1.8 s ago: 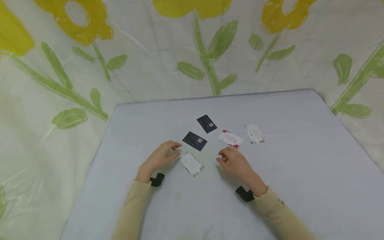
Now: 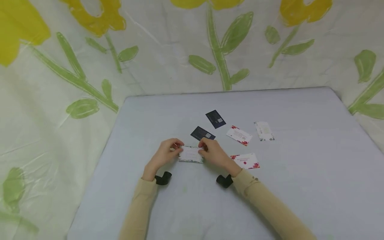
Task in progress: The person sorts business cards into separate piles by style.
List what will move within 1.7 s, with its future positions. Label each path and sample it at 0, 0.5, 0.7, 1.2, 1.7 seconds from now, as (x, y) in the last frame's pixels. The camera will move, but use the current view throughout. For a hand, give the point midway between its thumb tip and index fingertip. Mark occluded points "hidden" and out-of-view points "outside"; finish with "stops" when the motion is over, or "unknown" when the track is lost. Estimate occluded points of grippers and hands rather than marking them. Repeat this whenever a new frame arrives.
left hand: (180, 148) (177, 148) (177, 149) (177, 150) (183, 140)
right hand: (196, 149) (193, 147) (193, 147) (193, 148) (204, 138)

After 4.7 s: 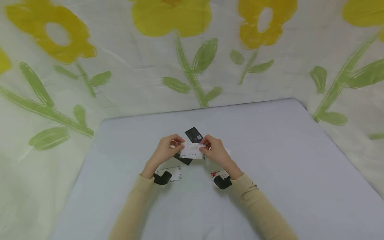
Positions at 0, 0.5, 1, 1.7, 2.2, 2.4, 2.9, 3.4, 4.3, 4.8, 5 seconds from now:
white business card with leafy corners: (192, 151) (157, 173) (153, 174) (155, 174) (153, 171) stops
red floral business card with red dot: (217, 174) (217, 174) (217, 174) (217, 174) (217, 174) (217, 174) (217, 174) (219, 176) (208, 172) (196, 170) (198, 169)
left hand: (181, 144) (158, 165) (155, 171) (156, 172) (159, 170) (172, 165) (214, 178) (213, 179) (201, 167) (187, 166) (189, 165)
right hand: (198, 147) (174, 164) (171, 167) (172, 169) (177, 161) (194, 155) (228, 174) (229, 177) (215, 167) (202, 164) (203, 164)

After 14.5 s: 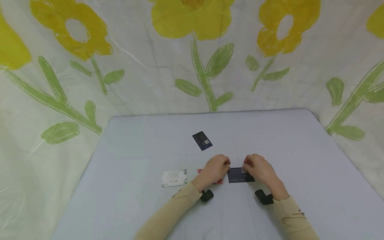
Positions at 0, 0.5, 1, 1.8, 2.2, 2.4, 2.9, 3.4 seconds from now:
dark business card with QR code: (202, 141) (202, 141) (202, 140) (199, 139) (205, 143) (217, 147) (242, 166) (242, 172)
left hand: (227, 165) (196, 135) (199, 136) (193, 136) (195, 138) (205, 143) (229, 162) (229, 167)
right hand: (242, 166) (211, 145) (204, 146) (203, 141) (211, 139) (223, 143) (249, 160) (249, 167)

